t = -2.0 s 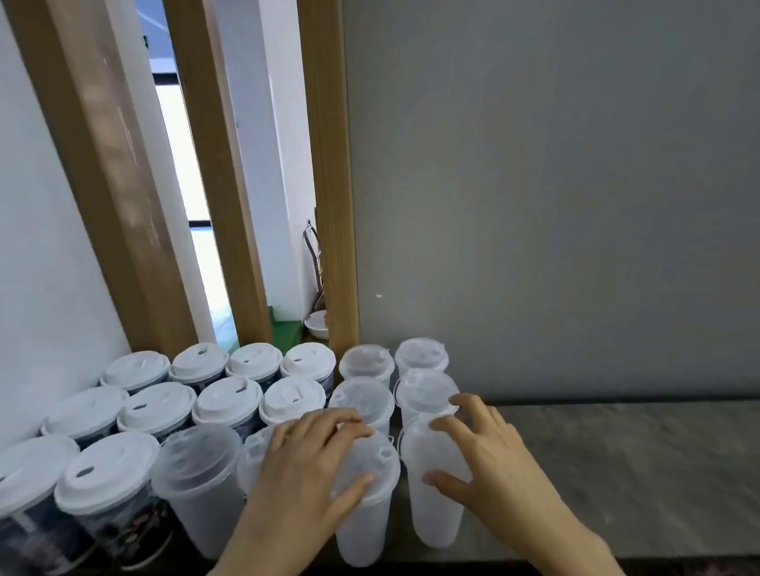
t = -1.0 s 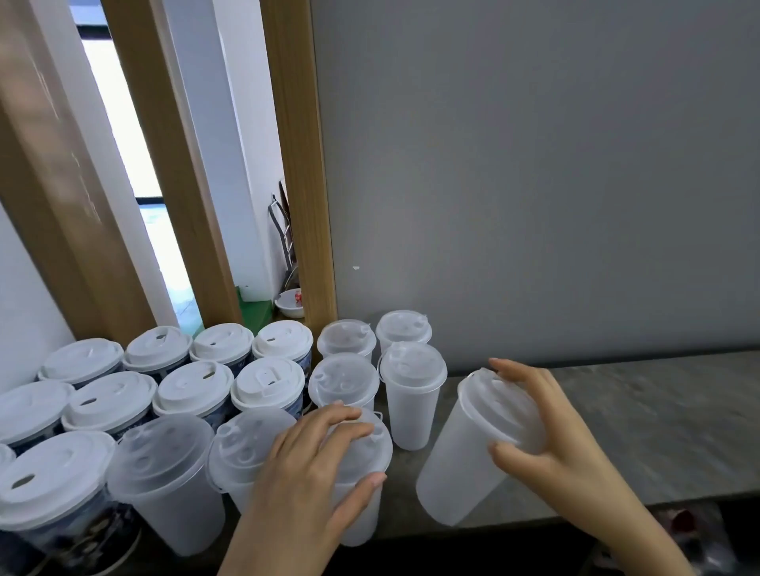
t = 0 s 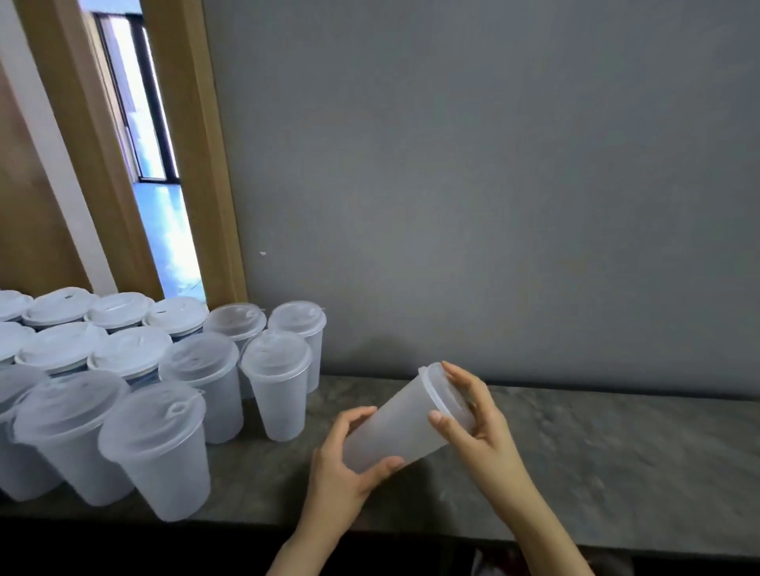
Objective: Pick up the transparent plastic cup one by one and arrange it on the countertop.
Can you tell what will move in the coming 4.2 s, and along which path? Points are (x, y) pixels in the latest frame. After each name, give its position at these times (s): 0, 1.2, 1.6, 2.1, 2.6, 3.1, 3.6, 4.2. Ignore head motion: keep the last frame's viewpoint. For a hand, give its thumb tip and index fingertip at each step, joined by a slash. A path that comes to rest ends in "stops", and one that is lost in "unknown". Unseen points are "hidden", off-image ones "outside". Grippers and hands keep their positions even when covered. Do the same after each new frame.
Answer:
translucent plastic cup with lid: (408, 423) (381, 407) (393, 404) (409, 406) (405, 409) (415, 406) (408, 405) (396, 404)
left hand: (409, 460)/(376, 408) (391, 462)/(357, 406) (390, 444)/(362, 404) (393, 453)/(375, 409) (389, 464)/(367, 408) (392, 440)/(378, 409) (398, 458)/(364, 413) (384, 466)/(361, 415)
right hand: (428, 415)/(440, 368) (418, 386)/(426, 380) (426, 382)/(434, 378) (435, 384)/(452, 376) (431, 377)/(435, 365) (435, 382)/(440, 352) (434, 380)/(434, 353) (437, 375)/(433, 363)

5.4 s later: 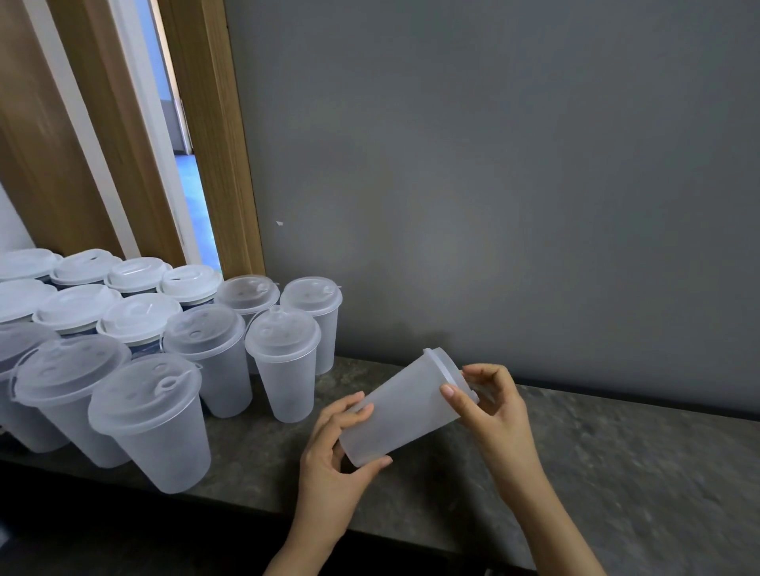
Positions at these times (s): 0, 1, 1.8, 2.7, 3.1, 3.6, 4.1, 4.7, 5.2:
translucent plastic cup with lid: (405, 407) (416, 399) (417, 402) (418, 402) (413, 397) (406, 391) (415, 397) (408, 398) (411, 403)
left hand: (395, 465)/(376, 410) (396, 449)/(378, 398) (391, 440)/(374, 398) (408, 468)/(375, 420) (405, 471)/(374, 409) (395, 449)/(370, 396) (405, 461)/(400, 424) (404, 474)/(379, 409) (405, 462)/(380, 394)
right hand: (446, 389)/(458, 377) (460, 368)/(448, 364) (470, 367)/(464, 353) (472, 363)/(460, 340) (461, 359)/(459, 350) (456, 359)/(450, 346) (445, 354)/(457, 349) (432, 350)/(434, 344) (414, 383)/(418, 330)

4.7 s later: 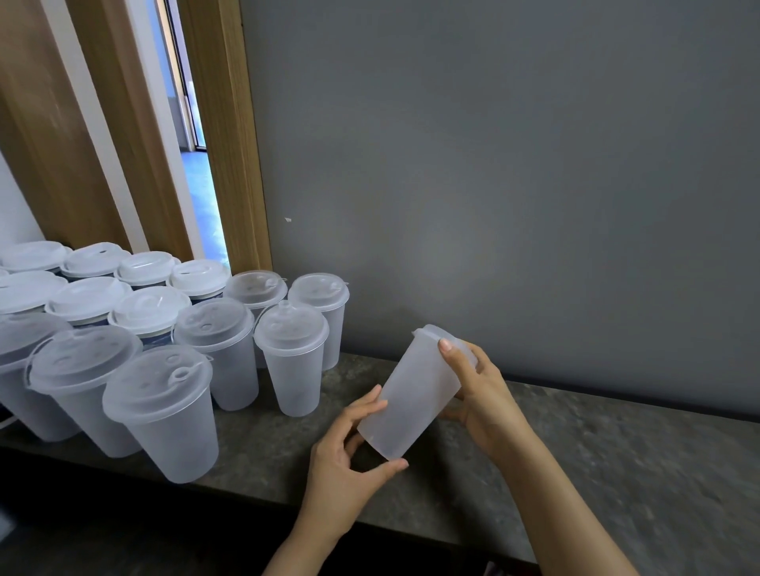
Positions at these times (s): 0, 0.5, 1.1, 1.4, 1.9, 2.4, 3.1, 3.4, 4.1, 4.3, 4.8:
translucent plastic cup with lid: (417, 392) (420, 396) (472, 370) (487, 344) (496, 328) (395, 345) (444, 347) stops
translucent plastic cup with lid: (293, 359) (293, 359) (293, 359) (293, 359) (293, 359) (293, 359) (293, 359) (293, 359) (312, 348) (344, 363) (387, 390)
left hand: (410, 468)/(387, 403) (411, 456)/(387, 389) (476, 415)/(451, 373) (480, 391)/(461, 357) (387, 406)/(401, 392) (324, 436)/(322, 416) (361, 417)/(365, 412) (364, 417)/(369, 413) (330, 366)/(337, 333) (351, 366)/(354, 344) (341, 374)/(341, 356)
right hand: (440, 346)/(440, 341) (423, 377)/(426, 326) (462, 368)/(471, 316) (472, 341)/(485, 295) (468, 351)/(487, 298) (382, 357)/(441, 304) (417, 379)/(450, 338) (417, 396)/(449, 351) (424, 433)/(426, 400) (379, 448)/(401, 386) (389, 444)/(413, 384)

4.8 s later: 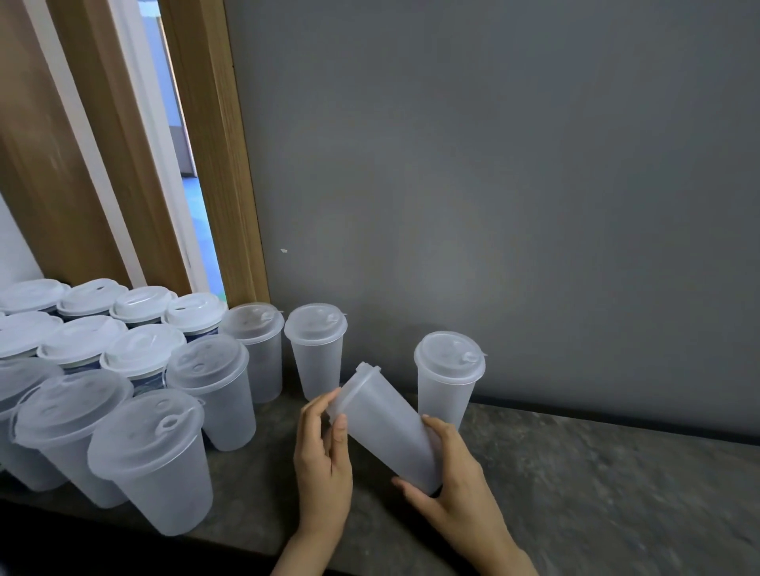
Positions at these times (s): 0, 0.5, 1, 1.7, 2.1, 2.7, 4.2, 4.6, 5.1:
translucent plastic cup with lid: (387, 426) (394, 425) (393, 426) (398, 425) (397, 425) (398, 428) (403, 428) (397, 427) (403, 431)
left hand: (338, 413)/(338, 392) (347, 420)/(345, 396) (338, 419)/(343, 398) (348, 418)/(342, 390) (345, 418)/(345, 397) (349, 421)/(331, 388) (351, 425)/(347, 398) (339, 422)/(337, 402) (347, 424)/(341, 405)
right hand: (391, 487)/(413, 422) (409, 479)/(421, 418) (396, 482)/(419, 411) (404, 476)/(429, 413) (407, 485)/(415, 424) (402, 478)/(431, 423) (434, 450)/(430, 443) (405, 483)/(434, 419) (422, 461)/(423, 450)

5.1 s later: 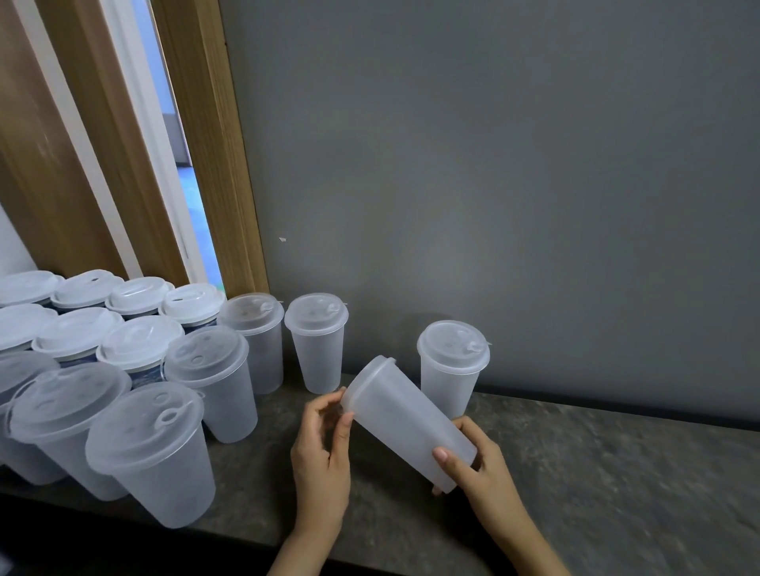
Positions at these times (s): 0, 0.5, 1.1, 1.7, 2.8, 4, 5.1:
translucent plastic cup with lid: (407, 422) (398, 426) (396, 428) (404, 431) (403, 438) (394, 439) (411, 426)
left hand: (350, 415)/(344, 396) (353, 416)/(336, 382) (347, 418)/(340, 398) (348, 415)/(347, 398) (346, 417)/(345, 396) (385, 429)/(365, 381) (385, 410)/(389, 368)
right hand: (427, 452)/(428, 440) (406, 477)/(423, 424) (402, 484)/(425, 413) (425, 458)/(414, 429) (433, 439)/(414, 434) (395, 496)/(423, 407) (406, 479)/(446, 404)

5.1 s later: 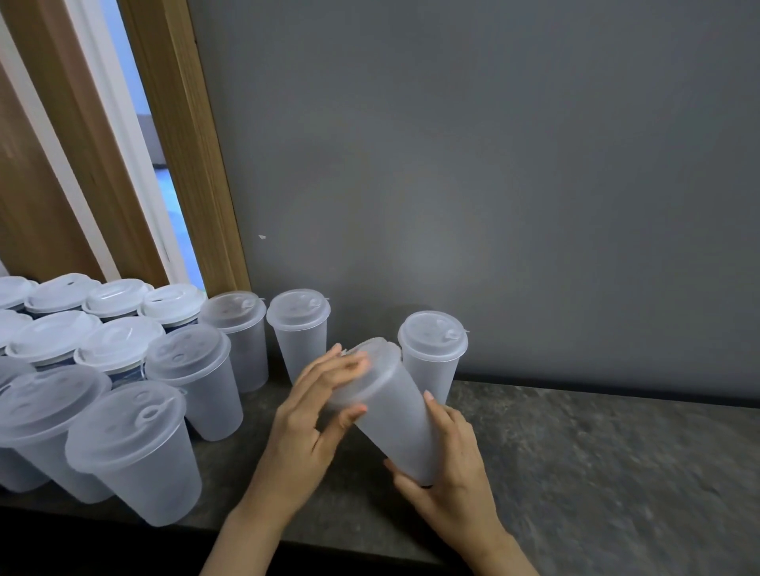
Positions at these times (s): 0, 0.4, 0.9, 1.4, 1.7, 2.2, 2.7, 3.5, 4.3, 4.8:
translucent plastic cup with lid: (388, 410) (510, 394) (502, 367) (497, 359) stops
translucent plastic cup with lid: (300, 335) (300, 335) (300, 335) (300, 335) (300, 335) (302, 328) (353, 392) (398, 406) (401, 409) (397, 405)
left hand: (364, 397)/(367, 356) (428, 416)/(408, 364) (444, 413)/(416, 372) (437, 404)/(403, 365) (393, 416)/(377, 373) (333, 330)/(312, 290) (304, 374)/(292, 348) (352, 405)/(338, 360) (355, 411)/(358, 373) (349, 403)/(346, 370)
right hand: (389, 465)/(425, 391) (460, 429)/(528, 394) (476, 414)/(501, 377) (468, 409)/(499, 370) (484, 427)/(514, 378) (448, 437)/(446, 439) (392, 466)/(406, 405) (400, 470)/(417, 388) (403, 465)/(421, 383) (412, 462)/(425, 381)

